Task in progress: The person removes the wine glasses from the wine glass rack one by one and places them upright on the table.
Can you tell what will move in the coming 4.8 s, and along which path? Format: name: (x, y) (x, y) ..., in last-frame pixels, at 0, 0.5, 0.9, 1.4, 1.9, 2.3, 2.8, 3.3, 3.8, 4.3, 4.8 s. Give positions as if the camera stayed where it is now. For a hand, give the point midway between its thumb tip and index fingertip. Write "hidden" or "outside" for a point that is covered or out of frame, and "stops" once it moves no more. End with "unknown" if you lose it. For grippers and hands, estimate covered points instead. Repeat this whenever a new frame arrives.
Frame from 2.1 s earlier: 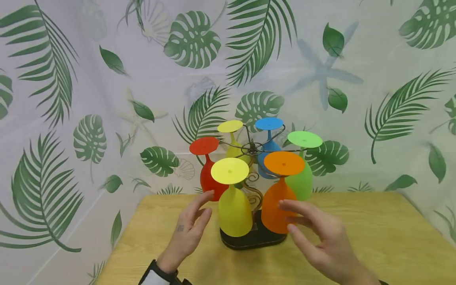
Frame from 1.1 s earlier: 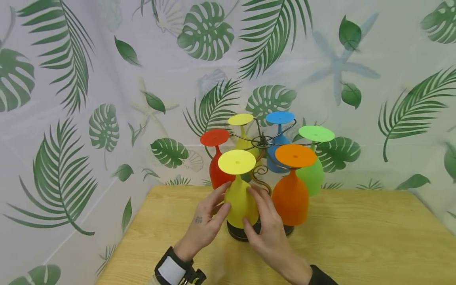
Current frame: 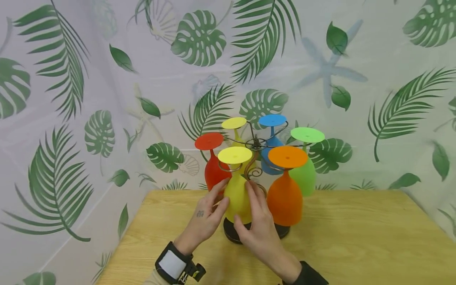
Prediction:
yellow plastic wine glass: (237, 191) (244, 194) (246, 201) (247, 211) (251, 225) (254, 236) (251, 242) (253, 245) (255, 247) (255, 249) (258, 252)
left hand: (237, 184) (244, 186) (245, 192) (245, 199) (253, 219) (255, 223) (252, 231) (254, 233) (251, 234) (244, 235) (246, 232)
right hand: (246, 193) (252, 198) (254, 204) (256, 215) (268, 231) (261, 243) (263, 249) (262, 259) (260, 260) (263, 255) (263, 238)

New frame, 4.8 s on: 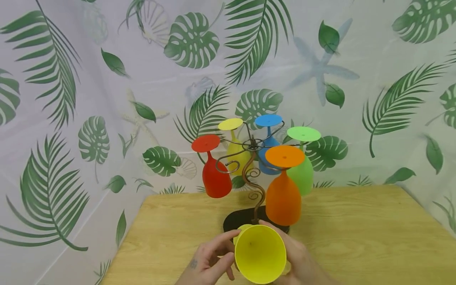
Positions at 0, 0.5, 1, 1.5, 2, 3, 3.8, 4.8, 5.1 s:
yellow plastic wine glass: (259, 253) (253, 248) (247, 249) (246, 250) (245, 248) (248, 252) stops
orange plastic wine glass: (284, 191) (284, 191) (284, 191) (284, 191) (284, 191) (284, 191) (284, 194) (272, 193) (272, 191)
left hand: (245, 233) (243, 226) (239, 226) (240, 229) (238, 227) (254, 195) (276, 195) (266, 193) (266, 191)
right hand: (263, 238) (257, 238) (253, 238) (252, 238) (252, 238) (297, 193) (290, 191) (278, 188) (278, 187)

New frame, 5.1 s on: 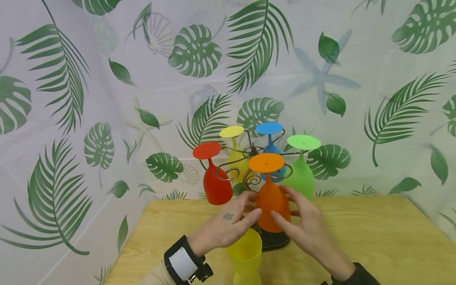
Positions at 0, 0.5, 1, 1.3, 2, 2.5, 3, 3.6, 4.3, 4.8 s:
orange plastic wine glass: (271, 198) (275, 194) (282, 193) (287, 194) (295, 200) (295, 208) (294, 217) (297, 228) (298, 241) (299, 245)
left hand: (266, 198) (270, 193) (277, 193) (280, 195) (287, 204) (291, 207) (293, 214) (296, 222) (295, 226) (296, 226)
right hand: (278, 194) (281, 191) (289, 190) (293, 192) (302, 197) (301, 205) (301, 209) (307, 215) (308, 235) (300, 256)

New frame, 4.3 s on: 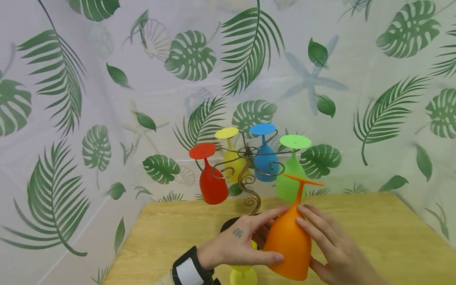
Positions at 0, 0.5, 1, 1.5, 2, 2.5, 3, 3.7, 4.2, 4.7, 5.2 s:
orange plastic wine glass: (291, 235) (291, 238) (287, 245) (285, 238) (285, 243) (279, 252) (277, 256) stops
left hand: (287, 222) (288, 221) (282, 222) (275, 221) (273, 227) (267, 235) (266, 238) (265, 243) (263, 228) (267, 202) (273, 182)
right hand: (299, 229) (292, 249) (297, 237) (292, 232) (292, 230) (285, 237) (282, 238) (281, 238) (289, 234) (307, 201) (303, 169)

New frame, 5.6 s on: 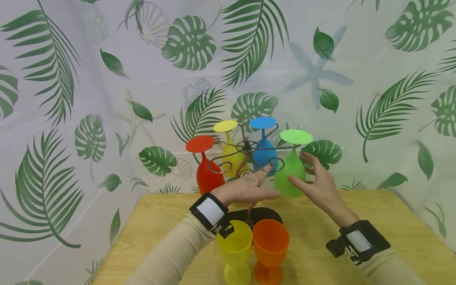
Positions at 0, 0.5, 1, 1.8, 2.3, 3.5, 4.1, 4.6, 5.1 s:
green plastic wine glass: (291, 167) (292, 169) (290, 171) (280, 169) (279, 167) (302, 168) (307, 177) (312, 188) (313, 196)
left hand: (278, 174) (287, 178) (286, 178) (277, 176) (276, 173) (298, 173) (299, 180) (304, 189) (309, 193)
right hand: (297, 162) (296, 166) (294, 168) (284, 165) (283, 162) (305, 163) (311, 173) (316, 183) (317, 188)

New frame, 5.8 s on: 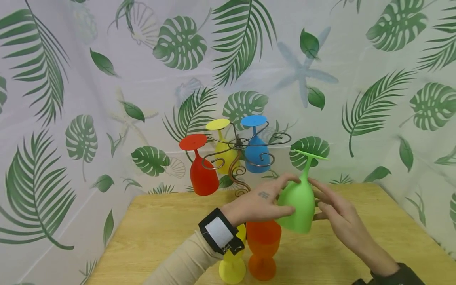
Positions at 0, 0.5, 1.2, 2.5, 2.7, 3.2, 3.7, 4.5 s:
green plastic wine glass: (299, 197) (299, 200) (298, 208) (296, 234) (297, 238) (296, 241) stops
left hand: (299, 191) (299, 185) (296, 186) (289, 216) (290, 224) (285, 226) (284, 228) (264, 209)
right hand: (314, 185) (310, 200) (305, 205) (300, 225) (300, 228) (299, 230) (298, 232) (300, 213)

